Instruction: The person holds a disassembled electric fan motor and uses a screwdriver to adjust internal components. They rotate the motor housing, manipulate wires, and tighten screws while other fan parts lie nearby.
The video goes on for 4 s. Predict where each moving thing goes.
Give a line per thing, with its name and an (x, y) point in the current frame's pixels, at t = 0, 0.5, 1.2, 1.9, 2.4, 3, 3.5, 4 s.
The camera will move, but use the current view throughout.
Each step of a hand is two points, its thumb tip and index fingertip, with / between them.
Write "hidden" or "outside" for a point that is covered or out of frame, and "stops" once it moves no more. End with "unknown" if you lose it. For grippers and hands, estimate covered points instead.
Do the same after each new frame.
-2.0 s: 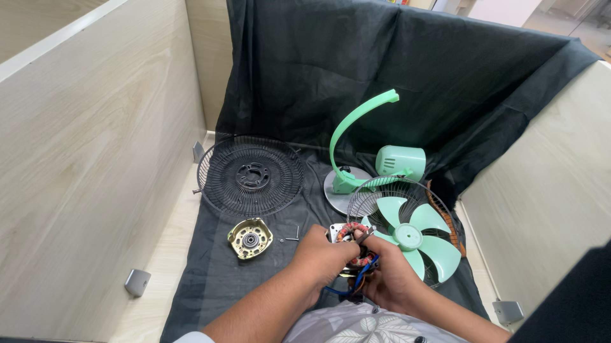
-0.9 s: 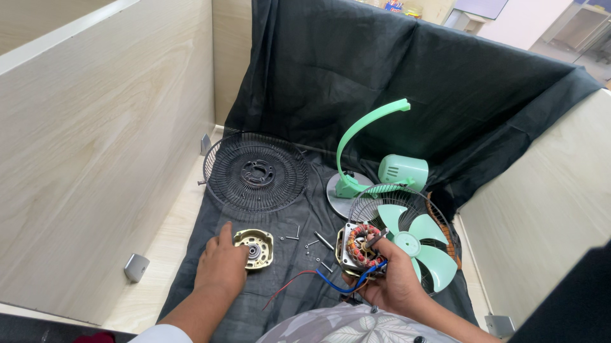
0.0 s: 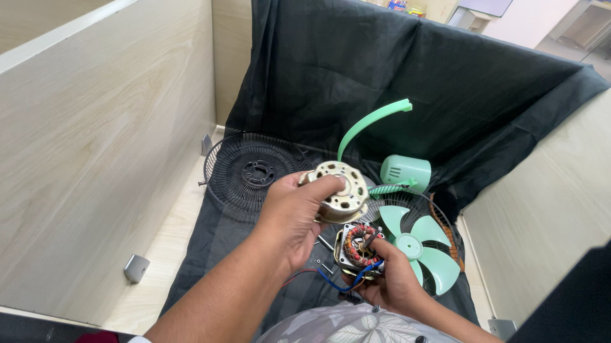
fan motor with copper windings and wires: (361, 248) (362, 259) (363, 264) (365, 268) (378, 262) (387, 239) (372, 239) (371, 243)
perforated metal motor end cover: (337, 191) (369, 219) (369, 231) (375, 237) (383, 236) (396, 226) (373, 219) (371, 223)
left hand: (340, 181)/(338, 176) (373, 215)/(364, 199) (372, 222)/(367, 218) (378, 231)/(363, 221) (387, 230)/(361, 213) (403, 221)/(376, 205) (378, 213)/(354, 213) (376, 219)/(357, 222)
right hand: (369, 238)/(353, 241) (372, 244)/(350, 246) (375, 239)/(349, 244) (373, 238)/(350, 245) (379, 241)/(358, 240) (389, 230)/(367, 223) (375, 234)/(358, 227) (372, 234)/(354, 230)

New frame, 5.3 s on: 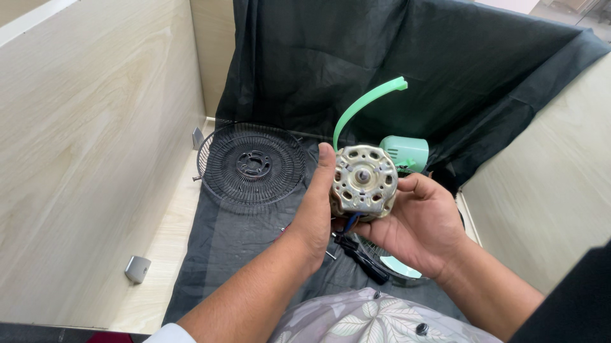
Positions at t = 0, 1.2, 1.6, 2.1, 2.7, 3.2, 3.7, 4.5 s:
fan motor with copper windings and wires: (364, 191) (360, 187) (362, 190) (359, 193) (358, 190) (372, 186) (364, 175) (357, 204)
perforated metal motor end cover: (364, 178) (358, 177) (360, 182) (357, 187) (357, 184) (348, 181) (345, 185) (356, 202)
left hand: (323, 149)/(368, 166) (346, 156)/(350, 151) (350, 160)/(355, 158) (349, 168)/(351, 162) (347, 162)/(354, 161) (361, 164)/(347, 165) (389, 202)/(344, 157) (340, 180)/(354, 182)
right hand: (395, 179)/(350, 173) (392, 174)/(359, 176) (389, 181)/(360, 179) (386, 184)/(360, 181) (389, 184)/(357, 177) (363, 201)/(386, 165) (359, 223)/(385, 162) (384, 196)/(362, 192)

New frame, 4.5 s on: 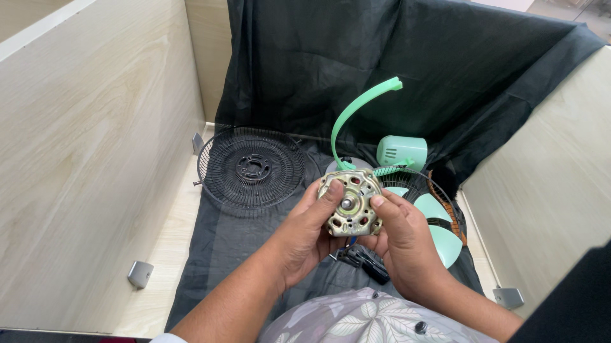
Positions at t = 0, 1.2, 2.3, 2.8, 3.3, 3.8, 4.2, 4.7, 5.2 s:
fan motor with copper windings and wires: (352, 204) (349, 221) (352, 217) (349, 225) (341, 226) (330, 228) (319, 222) stops
perforated metal motor end cover: (351, 202) (350, 214) (355, 210) (350, 218) (342, 220) (331, 222) (319, 215) stops
left hand: (333, 181)/(349, 183) (347, 197)/(339, 209) (351, 209)/(344, 200) (345, 218)/(341, 212) (337, 219)/(333, 211) (327, 205)/(324, 214) (310, 204)/(314, 210) (309, 204)/(312, 216) (313, 203)/(313, 215)
right hand: (378, 195)/(357, 192) (366, 197)/(340, 216) (373, 194)/(346, 211) (366, 200)/(343, 220) (356, 203)/(336, 219) (349, 206)/(326, 224) (342, 199)/(320, 222) (337, 204)/(317, 225) (340, 205)/(317, 221)

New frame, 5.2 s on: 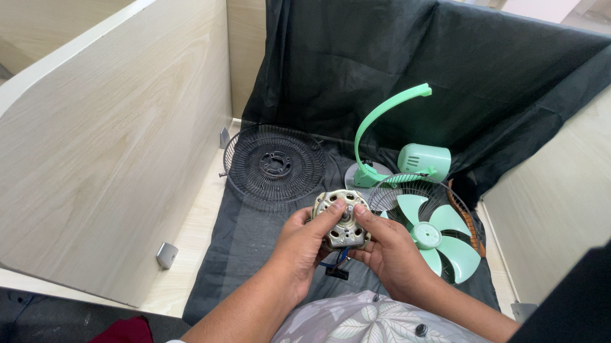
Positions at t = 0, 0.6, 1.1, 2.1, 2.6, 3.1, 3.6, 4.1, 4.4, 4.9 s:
fan motor with copper windings and wires: (341, 223) (337, 219) (294, 203) (292, 202) (304, 195) (313, 199) (325, 205) (336, 210) stops
perforated metal motor end cover: (342, 217) (339, 213) (297, 198) (295, 197) (304, 190) (316, 194) (328, 202) (339, 205) (342, 207) (342, 210)
long silver bolt: hidden hidden (341, 252) hidden hidden hidden (360, 202) (364, 184) (364, 187) (364, 192)
left hand: (338, 201)/(335, 214) (333, 201)/(339, 207) (293, 187)/(296, 190) (289, 187)/(298, 191) (293, 178)/(310, 184) (308, 182)/(321, 188) (324, 191)/(331, 193) (335, 192)/(346, 198) (339, 194)/(348, 200) (340, 197)/(348, 204)
right hand: (364, 205)/(339, 220) (359, 202)/(335, 213) (367, 232)/(366, 227) (334, 268)/(330, 232) (345, 265)/(337, 259) (341, 262)/(333, 256) (364, 209)/(361, 201) (370, 189)/(368, 177) (369, 196)/(367, 181) (370, 199)/(362, 186)

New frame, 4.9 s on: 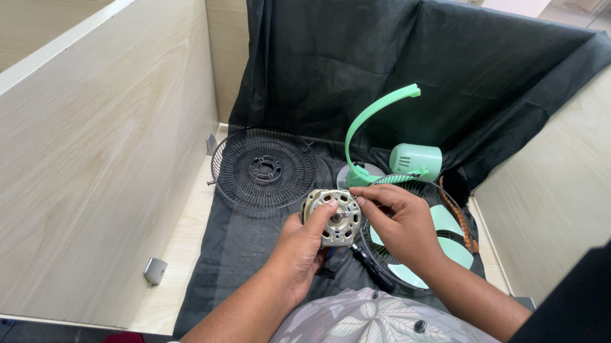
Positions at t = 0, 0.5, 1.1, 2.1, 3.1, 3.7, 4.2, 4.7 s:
fan motor with copper windings and wires: (330, 220) (332, 226) (336, 227) (335, 215) (338, 210) (318, 205) (328, 214) (336, 219)
perforated metal motor end cover: (333, 216) (338, 225) (342, 226) (327, 210) (323, 209) (299, 204) (310, 211) (316, 216)
left hand: (331, 204)/(339, 210) (337, 213)/(334, 213) (343, 213)/(338, 212) (308, 185)/(296, 191) (356, 228)/(323, 186) (345, 215)/(305, 186) (353, 234)/(318, 192) (357, 243)/(325, 196)
right hand: (360, 204)/(352, 191) (362, 204)/(350, 200) (364, 207)/(342, 204) (327, 247)/(344, 201) (333, 240)/(352, 189) (341, 234)/(342, 189) (344, 200)/(341, 200) (345, 196)/(346, 207)

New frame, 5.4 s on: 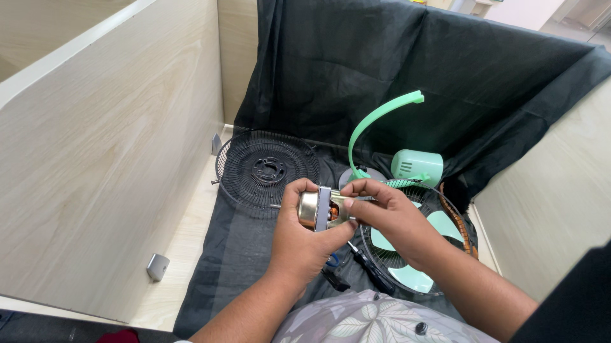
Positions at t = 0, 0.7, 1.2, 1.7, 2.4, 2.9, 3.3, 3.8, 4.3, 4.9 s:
fan motor with copper windings and wires: (327, 210) (288, 207) (262, 205) (282, 202) (311, 205) (348, 218) (358, 228) stops
perforated metal motor end cover: (308, 208) (269, 208) (243, 208) (264, 203) (292, 204) (330, 213) (341, 221) stops
small silver nut: hidden (326, 257) hidden hidden hidden (369, 201) (369, 213) (368, 213) (368, 209) (365, 208)
left hand: (355, 226)/(319, 191) (315, 220)/(277, 192) (291, 212)/(252, 186) (309, 214)/(274, 186) (338, 217)/(302, 188) (371, 240)/(340, 199) (383, 252)/(353, 208) (381, 255)/(352, 210) (381, 255)/(351, 208) (378, 254)/(349, 205)
right hand: (346, 204)/(339, 198) (343, 236)/(343, 225) (311, 266)/(301, 240) (342, 269)/(324, 259) (336, 248)/(333, 240) (375, 204)/(385, 201) (378, 217)/(393, 218) (375, 217)/(376, 215) (372, 216)/(365, 206) (369, 215)/(363, 203)

